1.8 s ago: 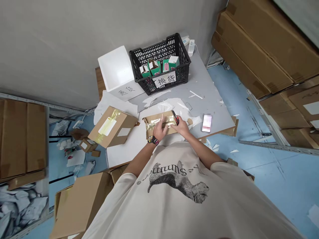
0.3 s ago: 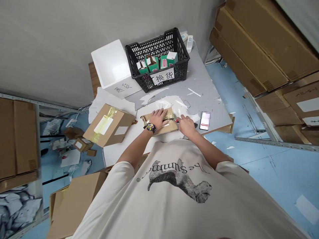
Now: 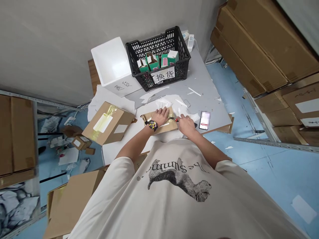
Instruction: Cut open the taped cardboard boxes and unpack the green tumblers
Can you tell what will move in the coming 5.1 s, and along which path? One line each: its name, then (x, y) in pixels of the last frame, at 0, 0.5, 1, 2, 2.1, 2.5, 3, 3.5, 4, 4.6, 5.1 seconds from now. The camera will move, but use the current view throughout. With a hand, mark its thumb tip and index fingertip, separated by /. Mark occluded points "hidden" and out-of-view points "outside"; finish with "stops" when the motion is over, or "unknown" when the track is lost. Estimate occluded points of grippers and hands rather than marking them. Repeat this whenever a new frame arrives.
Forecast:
red and black utility knife: (178, 119) (180, 118) (181, 113) (176, 114) (164, 116) (136, 131) (145, 129) (150, 130) (145, 136) (142, 141) (138, 143)
left hand: (167, 117)/(169, 109) (168, 115)/(169, 108) (167, 113)/(168, 108) (168, 121)/(168, 113) (163, 121)/(164, 116) (133, 130)/(137, 130) (141, 131)/(146, 130) (146, 132)/(151, 131) (140, 139)/(146, 137) (136, 144)/(142, 141) (134, 146)/(137, 140)
right hand: (180, 122)/(179, 120) (180, 121)/(177, 116) (180, 116)/(177, 112) (173, 112)/(173, 105) (164, 114)/(161, 109) (158, 129)/(157, 125) (157, 130)/(160, 125) (157, 130)/(158, 126) (157, 134)/(158, 130) (155, 129)/(153, 122) (157, 127)/(151, 119)

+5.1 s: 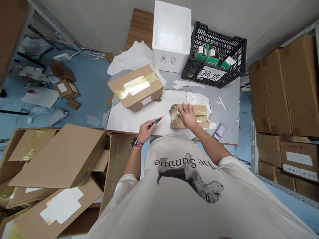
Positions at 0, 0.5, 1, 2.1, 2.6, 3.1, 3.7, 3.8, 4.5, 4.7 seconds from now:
red and black utility knife: (156, 122) (166, 121) (164, 116) (150, 122) (152, 120) (152, 120) (152, 120) (152, 120) (152, 120) (150, 122)
left hand: (157, 123)/(157, 119) (165, 124)/(167, 118) (164, 119)/(166, 114) (164, 118)/(165, 116) (175, 114)/(171, 108) (179, 114)/(172, 106) (177, 114)/(172, 111) (177, 114)/(173, 110) (171, 124)/(173, 116) (160, 123)/(162, 115)
right hand: (180, 116)/(177, 106) (182, 114)/(178, 106) (182, 115)/(178, 109) (197, 123)/(203, 118) (205, 115)/(204, 113) (204, 111)/(201, 109) (202, 119)/(198, 119) (206, 118)/(201, 120) (199, 120)/(198, 120) (200, 121)/(198, 121)

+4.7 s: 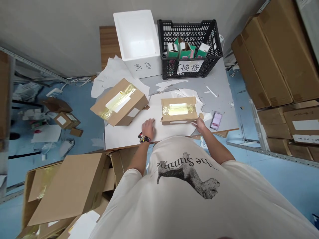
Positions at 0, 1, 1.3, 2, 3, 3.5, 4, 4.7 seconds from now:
red and black utility knife: (145, 131) (182, 108) (178, 110) (183, 108) (180, 108) hidden hidden (209, 112)
left hand: (155, 129)/(155, 120) (165, 115)/(162, 103) (167, 115)/(165, 103) (167, 117)/(165, 104) stops
right hand: (194, 116)/(192, 116) (181, 111)/(179, 107) (177, 111)/(176, 110) (185, 109)/(184, 108) (175, 111)/(175, 111) unknown

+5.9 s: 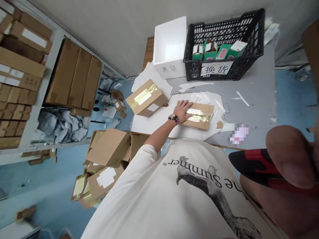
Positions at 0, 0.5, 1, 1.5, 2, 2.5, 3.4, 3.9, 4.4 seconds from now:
red and black utility knife: hidden (238, 109) (214, 125) (215, 120) (227, 120) (213, 110) (218, 125) stops
left hand: (192, 114)/(191, 102) (194, 114)/(193, 102) (195, 111)/(198, 102) (195, 110)/(198, 103) (195, 110)/(198, 102) (198, 123)/(200, 115) (198, 130)/(201, 118) stops

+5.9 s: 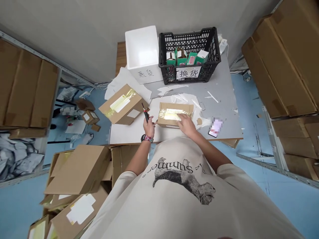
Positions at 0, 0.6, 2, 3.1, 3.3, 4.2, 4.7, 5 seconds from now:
small taped cardboard box: (175, 114) (188, 118) (187, 119) (186, 119) stops
red and black utility knife: (147, 116) (162, 125) (153, 132) (151, 136) (151, 135) (143, 144) (139, 142) (139, 143)
left hand: (151, 116)/(152, 116) (166, 122)/(165, 124) (162, 128)/(166, 126) (164, 130)/(166, 130) (164, 130)/(167, 129) (159, 136)/(162, 134) (155, 135)/(155, 130) (155, 136)/(155, 131)
right hand: (178, 121)/(175, 114) (171, 130)/(176, 119) (178, 123)/(178, 122) (178, 124)/(178, 124) (177, 124)/(178, 123) (177, 122)/(177, 123) (179, 120)/(173, 111) (177, 121)/(169, 114)

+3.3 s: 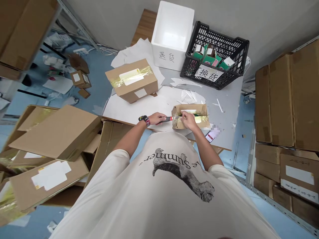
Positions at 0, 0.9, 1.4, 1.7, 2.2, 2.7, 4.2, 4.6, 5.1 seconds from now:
small taped cardboard box: (191, 117) (190, 116) (190, 116) (190, 115) (191, 114) (191, 116) (187, 112) (186, 112) (183, 116)
red and black utility knife: (167, 119) (158, 125) (153, 122) (154, 123) (167, 121) (171, 115) (170, 104) (170, 104) hidden
left hand: (167, 120)/(168, 120) (161, 124)/(162, 124) (156, 121)/(156, 117) (157, 123)/(157, 118) (164, 122)/(167, 116) (163, 117)/(167, 112) (174, 111)/(178, 107) (181, 105)/(183, 106) (179, 117)/(178, 115)
right hand: (181, 118)/(183, 118) (182, 116)/(181, 118) (184, 116)/(181, 105) (181, 116)/(176, 106) (180, 113)/(176, 106) (180, 116)/(176, 109) (186, 123)/(193, 113) (192, 123)/(191, 121) (181, 123)/(183, 122)

